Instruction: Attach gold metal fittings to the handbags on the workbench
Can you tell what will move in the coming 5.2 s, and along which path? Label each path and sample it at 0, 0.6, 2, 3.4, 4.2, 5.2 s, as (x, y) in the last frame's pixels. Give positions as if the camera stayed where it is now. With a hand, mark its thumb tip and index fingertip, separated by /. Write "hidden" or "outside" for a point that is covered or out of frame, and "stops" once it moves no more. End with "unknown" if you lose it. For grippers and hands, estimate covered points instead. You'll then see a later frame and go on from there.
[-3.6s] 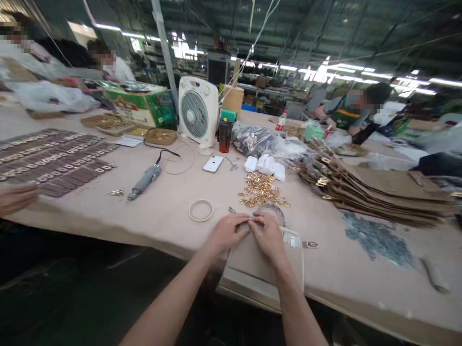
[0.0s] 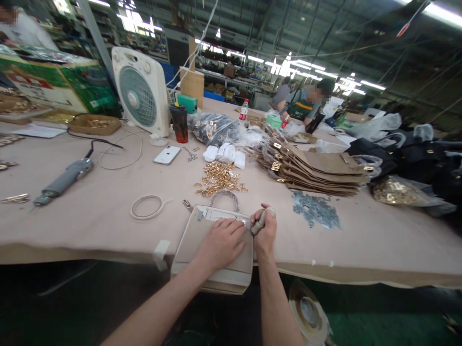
tape-wrapped pressing tool: (261, 221) (255, 209) (248, 217) (244, 215) (238, 220) (237, 219)
left hand: (244, 242)/(250, 231) (244, 241)/(247, 231) (246, 232)/(242, 215) (245, 236)/(241, 214) (245, 235)/(241, 215) (220, 223)/(223, 216)
right hand: (269, 211)/(263, 207) (264, 192)/(259, 197) (263, 207)/(256, 214) (261, 198)/(254, 209) (259, 201)/(251, 211) (254, 204)/(248, 214)

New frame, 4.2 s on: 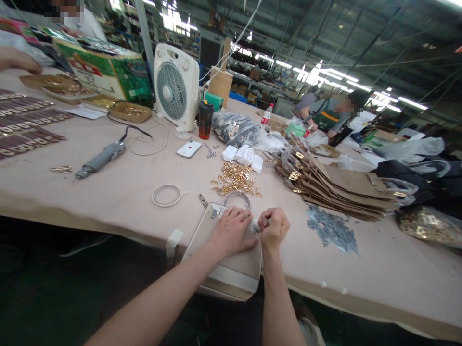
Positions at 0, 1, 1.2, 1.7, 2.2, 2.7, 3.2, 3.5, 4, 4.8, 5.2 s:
tape-wrapped pressing tool: (262, 226) (260, 226) (259, 226) (255, 217) (244, 209) (243, 209) (238, 212) (237, 216) (244, 219) (239, 214) (236, 216)
left hand: (257, 241)/(255, 220) (234, 224)/(237, 218) (233, 224)/(237, 218) (235, 224)/(236, 220) (234, 223)/(236, 220) (234, 223)/(235, 219) (233, 222)/(233, 218) (234, 221)/(233, 217) (237, 231)/(238, 214) stops
right hand: (278, 209)/(268, 218) (272, 211)/(263, 220) (271, 211)/(263, 221) (270, 199)/(262, 208) (255, 186)/(250, 195) (250, 185)/(246, 194) (243, 192)/(239, 203) (237, 209)/(234, 219) (257, 208)/(250, 218) (249, 192)/(242, 203) (244, 195)/(241, 208)

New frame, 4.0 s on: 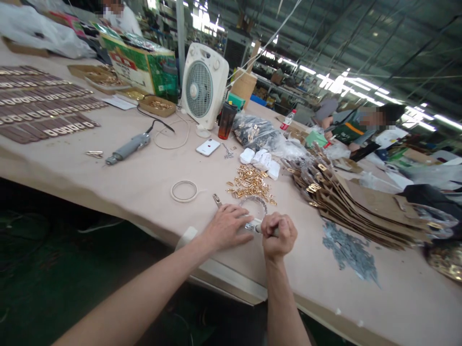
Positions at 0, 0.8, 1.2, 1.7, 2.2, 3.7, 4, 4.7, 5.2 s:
tape-wrapped pressing tool: (266, 229) (259, 221) (256, 223) (258, 222) (263, 223) (256, 222) (252, 225) (252, 221) (250, 217)
right hand: (281, 219)/(272, 228) (271, 201)/(263, 210) (267, 202)/(261, 215) (267, 199)/(262, 215) (274, 200)/(268, 214) (267, 204)/(264, 216) (253, 215)/(251, 229) (258, 198)/(254, 212) (251, 198)/(250, 212)

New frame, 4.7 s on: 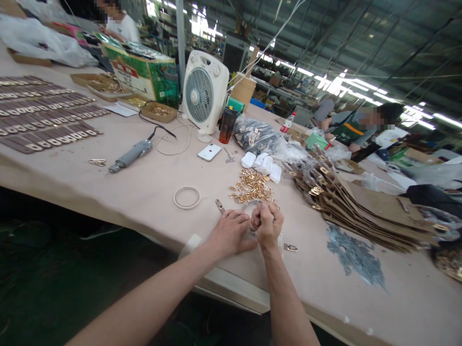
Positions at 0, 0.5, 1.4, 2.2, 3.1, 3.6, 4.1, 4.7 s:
tape-wrapped pressing tool: (257, 228) (255, 223) (264, 239) (245, 213) (234, 215) (231, 214) (239, 226) (236, 219)
left hand: (256, 244)/(255, 226) (256, 242)/(256, 225) (232, 220)/(235, 211) (230, 224)/(235, 213) (228, 224)/(236, 216) (226, 222)/(232, 222) (225, 224)/(236, 217) (227, 222)/(232, 226)
right hand: (263, 205)/(259, 218) (255, 204)/(254, 219) (279, 220)/(272, 230) (256, 191)/(251, 201) (248, 191)/(242, 200) (223, 209)/(224, 219) (259, 210)/(252, 221) (230, 209)/(227, 223)

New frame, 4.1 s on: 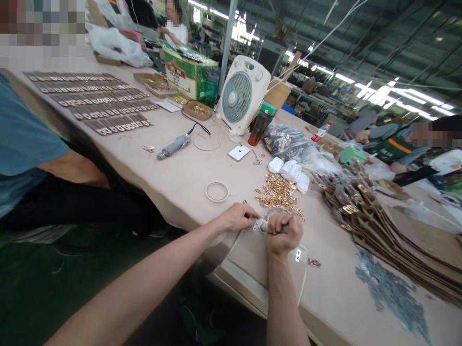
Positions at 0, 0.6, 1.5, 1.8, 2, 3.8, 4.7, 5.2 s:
beige handbag: (260, 266) (263, 265) (260, 264) (262, 264) (263, 265) (273, 281) stops
tape-wrapped pressing tool: (271, 227) (267, 220) (262, 221) (267, 222) (265, 224) hidden (373, 308) (373, 308)
strip of masking tape: (219, 235) (219, 235) (219, 235) (219, 235) (219, 235) (219, 235) (227, 238) (257, 244)
left hand: (252, 223)/(262, 219) (254, 222)/(257, 226) (251, 220)/(258, 223) (253, 220)/(259, 223) (252, 219)/(260, 219) (242, 196)/(241, 196) (220, 241)/(217, 247) (255, 248)/(255, 251)
right hand: (293, 216)/(284, 225) (262, 210)/(256, 222) (267, 201)/(263, 214) (274, 203)/(267, 217) (276, 207)/(270, 219) (329, 297)/(326, 284) (242, 246)/(238, 238) (285, 243)/(277, 231)

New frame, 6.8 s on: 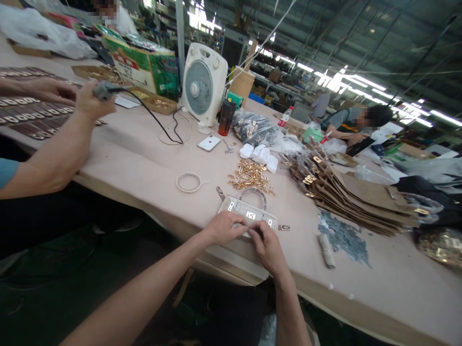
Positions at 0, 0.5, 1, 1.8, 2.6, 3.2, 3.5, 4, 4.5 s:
left hand: (248, 228)/(251, 231) (246, 222)/(248, 226) (248, 232)/(254, 230) (248, 231)/(254, 228) (241, 228)/(250, 208) (236, 230)/(252, 212) (237, 231)/(252, 214) (244, 229)/(247, 228) (244, 231)/(244, 235)
right hand: (251, 230)/(249, 232) (270, 235)/(267, 235) (278, 221)/(275, 224) (272, 223)/(271, 222) (270, 216)/(270, 216) (243, 231)/(240, 219) (242, 230)/(238, 221) (249, 229)/(243, 226) (248, 231)/(244, 233)

